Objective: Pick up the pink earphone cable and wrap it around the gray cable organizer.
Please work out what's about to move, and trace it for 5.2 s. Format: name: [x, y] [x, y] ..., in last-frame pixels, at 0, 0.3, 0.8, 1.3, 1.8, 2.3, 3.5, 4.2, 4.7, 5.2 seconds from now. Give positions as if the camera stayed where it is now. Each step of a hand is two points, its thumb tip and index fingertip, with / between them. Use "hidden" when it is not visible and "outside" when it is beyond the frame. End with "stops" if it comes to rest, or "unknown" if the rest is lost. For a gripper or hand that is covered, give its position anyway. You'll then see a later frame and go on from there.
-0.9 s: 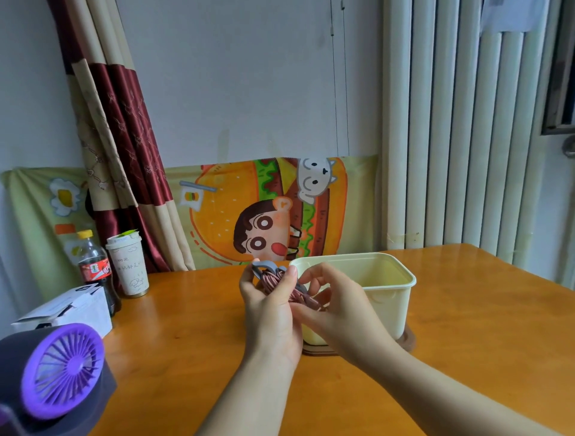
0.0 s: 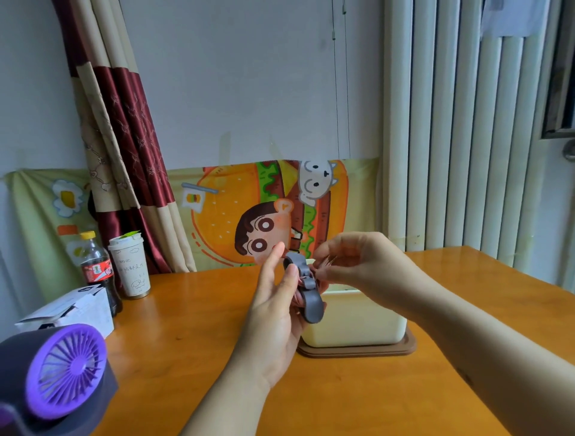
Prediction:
gray cable organizer wound with pink earphone cable: [305, 287] [312, 292] [310, 292] [309, 294] [310, 307] [303, 305] [304, 303] [306, 320] [297, 304] [334, 260]
left hand: [294, 264]/[291, 237] [311, 277]/[311, 264] [321, 286]/[304, 266] [320, 291]/[300, 244] [303, 273]/[314, 251] [295, 280]/[308, 247] [293, 277]/[303, 252] [294, 286]/[322, 272] [281, 276]/[300, 282] [319, 269]/[312, 247]
right hand: [315, 273]/[314, 265] [314, 263]/[314, 256] [305, 267]/[305, 251] [309, 273]/[303, 265] [308, 282]/[290, 275] [300, 283]/[298, 276] [308, 278]/[303, 269] [296, 290]/[299, 297] [288, 318]/[283, 284] [343, 264]/[342, 250]

